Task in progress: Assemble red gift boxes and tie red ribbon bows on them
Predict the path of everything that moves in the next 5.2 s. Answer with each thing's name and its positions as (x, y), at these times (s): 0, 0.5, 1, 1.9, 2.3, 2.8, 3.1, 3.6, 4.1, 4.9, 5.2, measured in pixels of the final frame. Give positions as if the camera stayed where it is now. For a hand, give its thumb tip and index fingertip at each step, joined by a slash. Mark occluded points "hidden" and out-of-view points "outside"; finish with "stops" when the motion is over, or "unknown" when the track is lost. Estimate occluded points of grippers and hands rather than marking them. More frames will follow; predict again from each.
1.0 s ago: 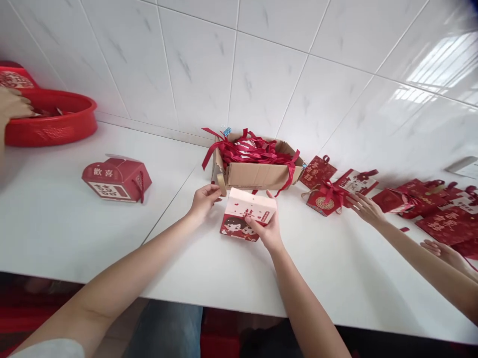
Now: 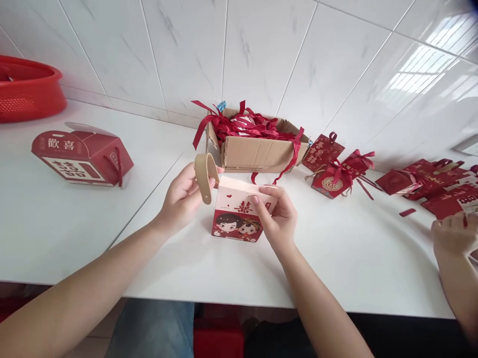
red and pink gift box with cartoon couple: (241, 211) (237, 234) (240, 258) (242, 257) (240, 245) (257, 200) (253, 202) (253, 202) (266, 207) (271, 197) (271, 195)
tan handle strap: (205, 171) (217, 166) (243, 186) (262, 192) (272, 198) (236, 235) (236, 231) (225, 229) (195, 191) (226, 214) (225, 214)
left hand: (216, 181)/(218, 177) (229, 194)/(223, 196) (239, 212)/(236, 211) (238, 207)/(239, 214) (235, 217)/(246, 210) (241, 229)/(241, 221) (238, 218)/(240, 219) (239, 220)/(244, 214) (225, 189)/(227, 188) (245, 205)/(244, 203) (245, 207)/(246, 203)
right hand: (255, 201)/(259, 194) (250, 215)/(259, 213) (250, 213)/(263, 220) (250, 212)/(262, 217) (253, 214)/(266, 220) (251, 221)/(248, 230) (247, 221)/(245, 231) (245, 222)/(242, 230) (279, 196)/(283, 200) (245, 206)/(245, 208) (248, 204)/(246, 206)

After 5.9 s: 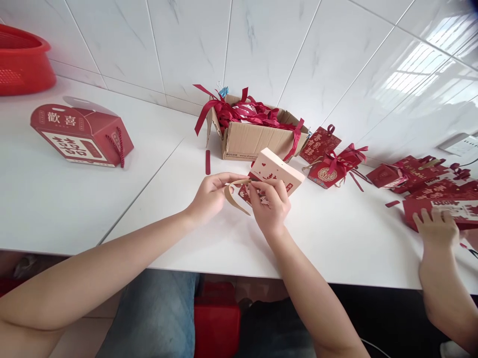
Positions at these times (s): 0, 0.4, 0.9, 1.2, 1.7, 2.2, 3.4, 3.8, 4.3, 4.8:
tan handle strap: (232, 195) (225, 209) (224, 212) (226, 211) (225, 209) (224, 209) (240, 214) (249, 213) (258, 209) (273, 191)
left hand: (241, 184)/(250, 180) (247, 191)/(242, 191) (237, 189)/(236, 193) (237, 189)/(235, 192) (238, 187)/(237, 190) (238, 187)/(234, 191) (250, 186)/(247, 188) (246, 186)/(241, 177) (253, 174)/(252, 161) (273, 166)/(266, 139)
right hand: (255, 185)/(251, 186) (246, 190)/(243, 192) (245, 191)/(242, 194) (241, 192)/(240, 196) (242, 190)/(240, 192) (242, 191)/(240, 195) (250, 190)/(242, 190) (250, 189)/(244, 189) (258, 184)/(252, 186) (280, 180)/(276, 174)

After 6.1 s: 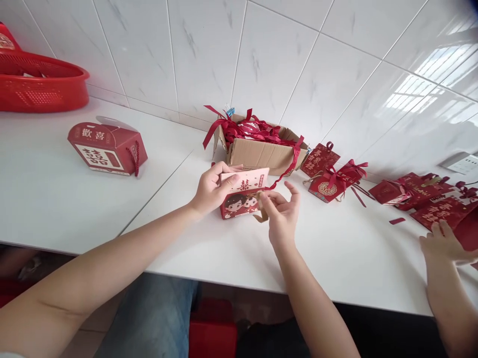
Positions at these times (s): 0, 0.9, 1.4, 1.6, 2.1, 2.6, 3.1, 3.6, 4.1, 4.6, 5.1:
red and pink gift box with cartoon couple: (243, 193) (244, 211) (249, 202) (251, 203) (254, 199) (255, 200) (243, 211) (242, 212) (238, 215) (243, 216) (239, 215)
tan handle strap: (262, 209) (261, 201) (262, 199) (262, 202) (254, 207) (253, 207) (237, 181) (239, 170) (242, 207) (240, 220) (237, 201)
left hand: (242, 177)/(235, 180) (249, 190)/(245, 190) (252, 201)/(250, 202) (253, 201)/(249, 192) (265, 211)/(247, 191) (256, 203)/(243, 187) (238, 194)/(223, 148) (236, 191)/(244, 169) (244, 193)/(249, 186) (241, 216)/(255, 218) (250, 195)/(251, 192)
right hand: (263, 194)/(282, 184) (264, 199)/(258, 199) (263, 201)/(264, 196) (263, 202)/(265, 201) (266, 200)/(270, 202) (270, 198)/(276, 201) (263, 205)/(267, 205) (260, 206)/(262, 206) (246, 215)/(248, 217) (250, 214)/(254, 215) (252, 213)/(252, 211)

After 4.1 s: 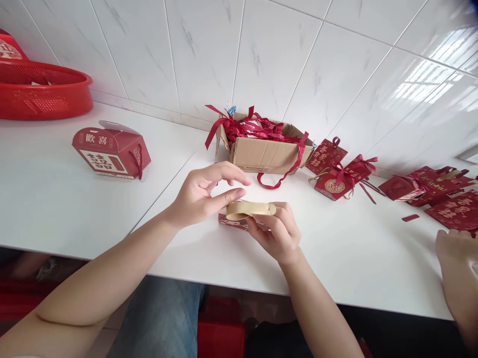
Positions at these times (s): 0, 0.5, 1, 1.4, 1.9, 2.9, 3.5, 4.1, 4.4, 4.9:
red and pink gift box with cartoon couple: (243, 217) (248, 217) (244, 217) (242, 219) (242, 221) (251, 223) (257, 212) (259, 213) (256, 218) (258, 220)
tan handle strap: (246, 209) (245, 223) (241, 203) (242, 207) (242, 209) (242, 212) (240, 218) (241, 213) (246, 209) (247, 207)
left hand: (247, 195)/(252, 188) (245, 219)/(260, 221) (254, 196)/(255, 193) (258, 202)/(257, 203) (258, 208)/(257, 206) (253, 215)/(256, 200) (254, 220)/(249, 203) (252, 221)/(254, 196) (254, 215)/(257, 199) (254, 214)/(258, 199)
right hand: (250, 217)/(252, 219) (255, 216)/(259, 218) (256, 215)/(256, 213) (257, 216)/(254, 213) (257, 214)/(266, 210) (256, 214)/(261, 207) (256, 219)/(255, 211) (259, 218)/(255, 211) (261, 215)/(259, 212) (263, 214)/(260, 213)

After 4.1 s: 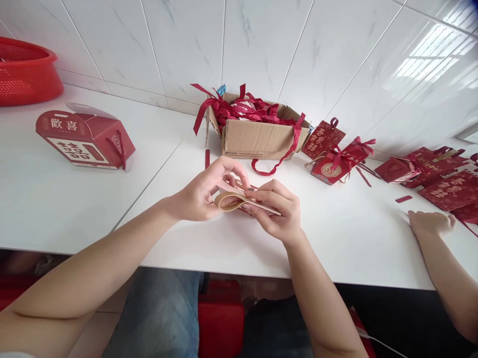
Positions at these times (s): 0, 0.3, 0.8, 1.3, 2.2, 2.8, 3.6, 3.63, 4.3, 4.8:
red and pink gift box with cartoon couple: (249, 200) (246, 206) (247, 207) (247, 205) (247, 206) (248, 207) (246, 201) (246, 201) (246, 207) (277, 183)
tan handle strap: (229, 201) (235, 197) (235, 194) (238, 189) (236, 188) (233, 196) (223, 201) (223, 201) (250, 177) (290, 154)
left hand: (241, 208)/(243, 182) (244, 202)/(246, 185) (244, 201)/(247, 185) (243, 201)/(247, 174) (242, 198)/(240, 181) (239, 203)/(245, 198) (238, 205)/(234, 208) (238, 205)/(234, 209) (260, 185)/(257, 183) (234, 163)/(231, 155)
right hand: (249, 205)/(245, 198) (252, 203)/(249, 199) (254, 201)/(250, 201) (253, 198)/(259, 191) (253, 200)/(255, 201) (247, 205)/(253, 202) (245, 209)/(253, 214) (245, 209)/(253, 214) (250, 194)/(261, 180) (284, 169)/(306, 156)

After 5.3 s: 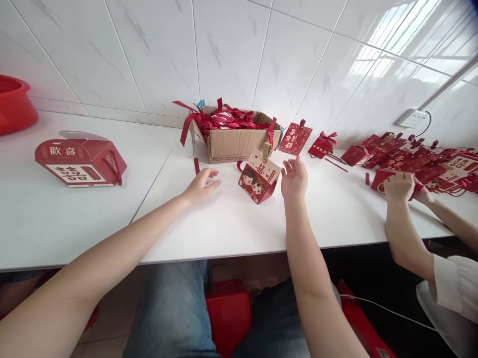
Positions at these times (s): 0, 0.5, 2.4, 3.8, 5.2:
red double-happiness gift box with cord handle: (81, 162) (81, 162) (179, 150) (219, 186) (218, 186)
red satin ribbon: (240, 165) (240, 165) (246, 165) (262, 186) (254, 186)
left hand: (222, 181)/(219, 175) (223, 183)/(221, 177) (183, 160)/(148, 130) (206, 181)/(218, 164) (207, 181)/(216, 167)
right hand: (301, 156)/(291, 160) (282, 171)/(294, 151) (239, 176)/(238, 169) (277, 169)/(274, 175) (253, 173)/(259, 179)

